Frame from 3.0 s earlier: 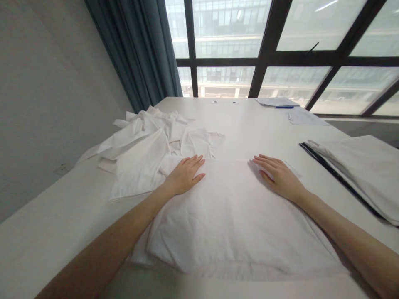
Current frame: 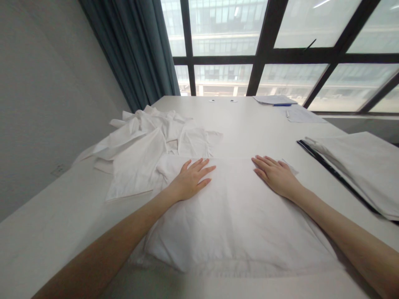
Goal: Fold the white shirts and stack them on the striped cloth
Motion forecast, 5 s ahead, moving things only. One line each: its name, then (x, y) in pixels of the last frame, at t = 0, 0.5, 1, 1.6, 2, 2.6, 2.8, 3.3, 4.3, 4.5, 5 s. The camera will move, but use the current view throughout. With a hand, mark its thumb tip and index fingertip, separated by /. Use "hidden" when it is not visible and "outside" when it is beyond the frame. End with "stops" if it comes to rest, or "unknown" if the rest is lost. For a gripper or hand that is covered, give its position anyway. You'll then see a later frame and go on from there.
right hand: (256, 169)/(252, 160) (257, 168)/(259, 159) (260, 167)/(261, 159) (260, 166)/(263, 158) (261, 167)/(258, 159) (259, 168)/(251, 163) (259, 168)/(251, 164) (247, 177)/(240, 165) (246, 177)/(241, 163) (246, 176)/(242, 162) (247, 213)/(236, 193)

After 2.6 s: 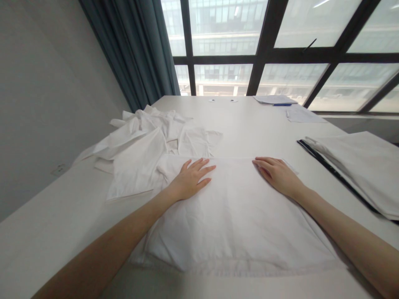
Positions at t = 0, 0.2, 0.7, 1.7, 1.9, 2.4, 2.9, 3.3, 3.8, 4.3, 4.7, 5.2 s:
white shirt: (232, 212) (232, 212) (232, 212) (234, 212) (235, 213) (232, 209) (232, 208) (232, 209) (234, 209) (277, 213) (271, 210) (229, 213)
right hand: (260, 168)/(251, 163) (259, 168)/(251, 164) (248, 177)/(240, 164) (246, 177)/(241, 162) (247, 176)/(242, 162) (247, 212)/(236, 193) (263, 256)/(244, 225) (303, 193)/(309, 174) (294, 198)/(294, 199) unknown

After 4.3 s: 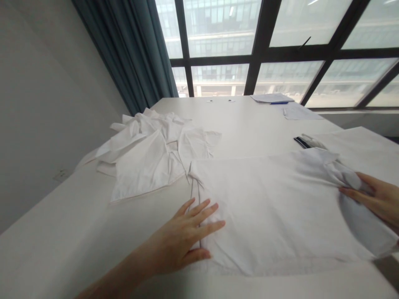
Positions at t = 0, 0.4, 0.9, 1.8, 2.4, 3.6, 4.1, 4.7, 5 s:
white shirt: (274, 208) (269, 205) (229, 210) (226, 211) (234, 206) (242, 197) (236, 192) stops
left hand: (210, 256)/(224, 224) (213, 203)/(220, 184) (202, 161)/(202, 154) (205, 169)/(206, 155) (199, 162)/(205, 158) (194, 192)/(185, 198) (190, 189)/(185, 195) (192, 188)/(199, 181) (189, 190)/(198, 178)

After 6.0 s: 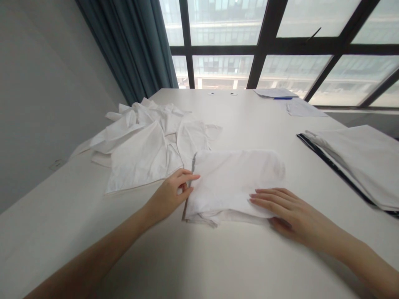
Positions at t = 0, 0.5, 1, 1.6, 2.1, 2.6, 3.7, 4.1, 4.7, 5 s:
left hand: (192, 187)/(200, 178) (205, 217)/(201, 216) (191, 215)/(193, 222) (203, 221)/(200, 218) (205, 224)/(199, 217) (200, 214)/(197, 218) (190, 169)/(198, 156) (203, 155)/(209, 155) (195, 152)/(200, 153) (200, 151)/(207, 147)
right hand: (272, 215)/(251, 202) (281, 219)/(265, 221) (287, 220)/(286, 230) (284, 188)/(292, 193) (283, 186)/(292, 188) (283, 185)/(290, 187) (256, 231)/(240, 215) (220, 242)/(200, 225) (222, 241)/(201, 230) (220, 247)/(201, 228)

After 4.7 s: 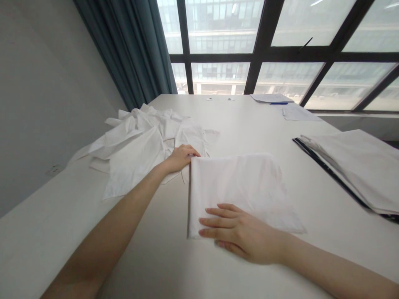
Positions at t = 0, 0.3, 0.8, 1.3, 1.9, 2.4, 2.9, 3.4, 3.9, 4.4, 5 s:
white shirt: (240, 193) (240, 192) (240, 192) (240, 191) (235, 219) (236, 216) (233, 210) (229, 198) stops
left hand: (193, 157)/(198, 158) (198, 156)/(205, 152) (211, 162)/(212, 155) (211, 162)/(204, 158) (216, 174)/(212, 172) (218, 171)/(210, 172) (209, 164)/(198, 169) (197, 160)/(188, 163) (216, 174)/(217, 161) (215, 188)/(213, 165) (215, 231)/(225, 207)
right hand: (218, 247)/(198, 236) (217, 253)/(198, 234) (221, 267)/(199, 235) (253, 160)/(251, 153) (233, 176)/(234, 171) (229, 174)/(241, 176) (237, 164)/(246, 172) (240, 160)/(247, 162) (225, 172)/(220, 161) (236, 180)/(233, 163) (240, 218)/(228, 193)

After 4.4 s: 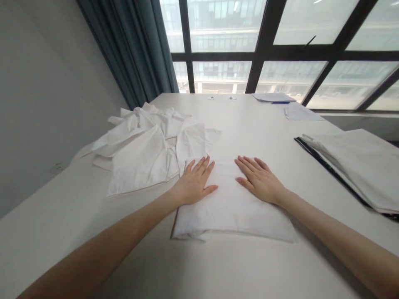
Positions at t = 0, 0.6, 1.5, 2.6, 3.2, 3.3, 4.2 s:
white shirt: (229, 197) (229, 196) (231, 196) (231, 198) (231, 205) (230, 205) (232, 208)
left hand: (217, 186)/(215, 164) (217, 228)/(227, 205) (212, 231)/(230, 221) (190, 179)/(189, 170) (190, 182)/(193, 174) (190, 182)/(193, 173) (202, 211)/(210, 188)
right hand: (238, 178)/(235, 161) (242, 216)/(230, 191) (265, 192)/(254, 181) (272, 182)/(271, 171) (269, 184)/(268, 172) (270, 184)/(268, 172) (255, 208)/(243, 186)

